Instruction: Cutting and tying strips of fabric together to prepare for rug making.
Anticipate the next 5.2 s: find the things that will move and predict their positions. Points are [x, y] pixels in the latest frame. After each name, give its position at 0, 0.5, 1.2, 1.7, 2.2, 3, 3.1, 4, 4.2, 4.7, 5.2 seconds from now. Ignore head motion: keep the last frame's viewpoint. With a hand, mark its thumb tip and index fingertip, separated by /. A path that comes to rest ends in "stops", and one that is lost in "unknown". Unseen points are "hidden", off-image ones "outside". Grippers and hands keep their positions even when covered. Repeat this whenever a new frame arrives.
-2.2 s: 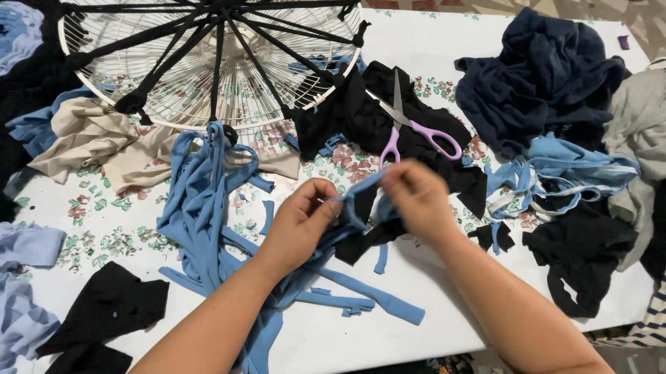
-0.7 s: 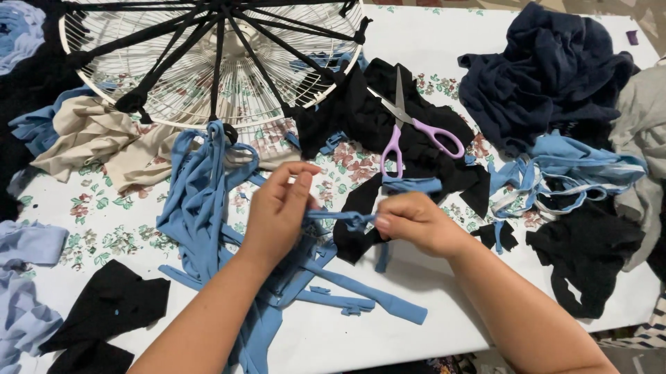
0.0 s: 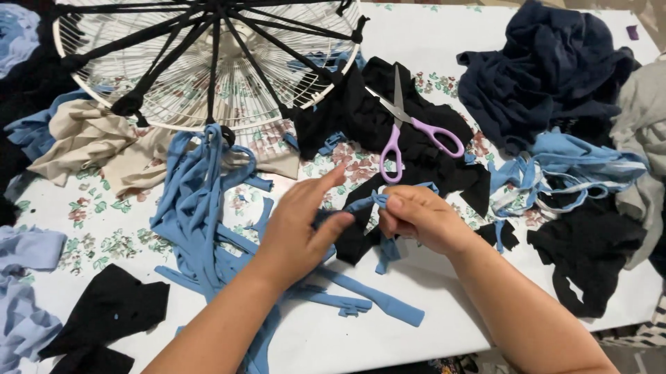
knotted blue fabric strip: [373, 202] [364, 211] [375, 168] [324, 257] [241, 194] hidden hidden hidden hidden hidden hidden
large cut black fabric: [411, 143] [411, 143] [411, 143] [411, 143] [420, 163] [441, 157] [440, 157] [459, 94] [466, 87] [422, 167] [418, 173]
bunch of blue fabric scraps: [331, 62] [331, 62] [331, 62] [331, 62] [331, 62] [331, 62] [331, 62] [421, 92] [433, 90] [377, 119] [383, 113]
left hand: [349, 215]/[343, 170] [350, 214]/[350, 218] [85, 144]/[74, 123] [316, 247]/[331, 237] [217, 172]/[232, 152] [328, 217]/[331, 206] [348, 226]/[352, 213] [341, 228]/[347, 209] stops
right hand: [393, 199]/[394, 226] [383, 211]/[388, 230] [433, 151]/[425, 141] [376, 305]/[344, 289] [367, 219]/[357, 187] [376, 177]/[371, 143] [364, 167]/[359, 129] [499, 82]/[498, 83] [532, 70]/[526, 69] [408, 137]/[418, 93] [392, 129]/[416, 106]

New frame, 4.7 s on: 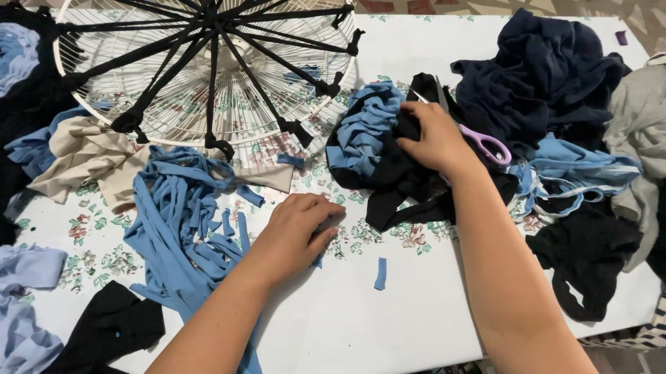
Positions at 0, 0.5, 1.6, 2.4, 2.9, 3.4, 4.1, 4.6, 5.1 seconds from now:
large cut black fabric: [411, 171] [409, 177] [429, 142] [446, 134] stops
long blue fabric band: hidden hidden [280, 165] [334, 165] [324, 169] [370, 167] [433, 161] [316, 212] [320, 229]
left hand: [336, 234]/[341, 212] [338, 232]/[342, 210] [212, 169]/[230, 162] [245, 191]/[305, 160] [262, 166]/[273, 181] [309, 233]/[255, 240] [331, 259]/[339, 255] [306, 212]/[318, 182] [270, 178]/[276, 168]
right hand: [399, 143]/[406, 100] [383, 136]/[406, 113] [501, 89]/[514, 68] [406, 100]/[404, 109] [390, 167]/[381, 148] [414, 121]/[387, 128] [547, 55]/[550, 33] [326, 257]/[302, 158] [362, 185]/[376, 152]

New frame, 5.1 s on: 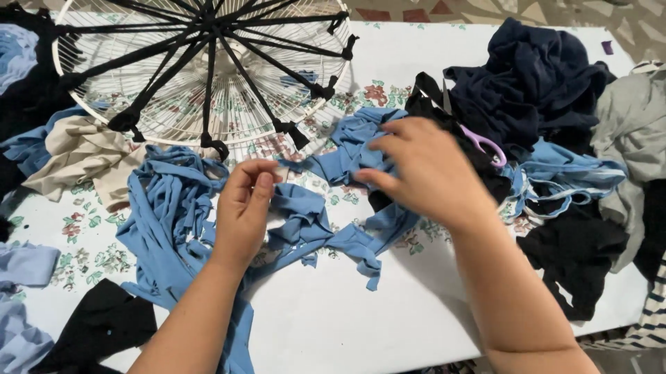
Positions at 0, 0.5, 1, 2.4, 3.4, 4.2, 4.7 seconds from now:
wide blue fabric piece: hidden [440, 141] [371, 227] [332, 250] [327, 245] [347, 204] [307, 194]
left hand: [268, 178]/[274, 168] [285, 187]/[291, 179] [330, 228]/[337, 201] [327, 208]/[315, 172] [313, 196]/[318, 194] [283, 184]/[289, 179] [204, 154]/[201, 144]
right hand: [359, 185]/[373, 152] [393, 120]/[395, 114] [376, 150]/[366, 157] [346, 190]/[342, 183] [341, 199]/[333, 174] [353, 192]/[353, 205] [347, 213]/[333, 186]

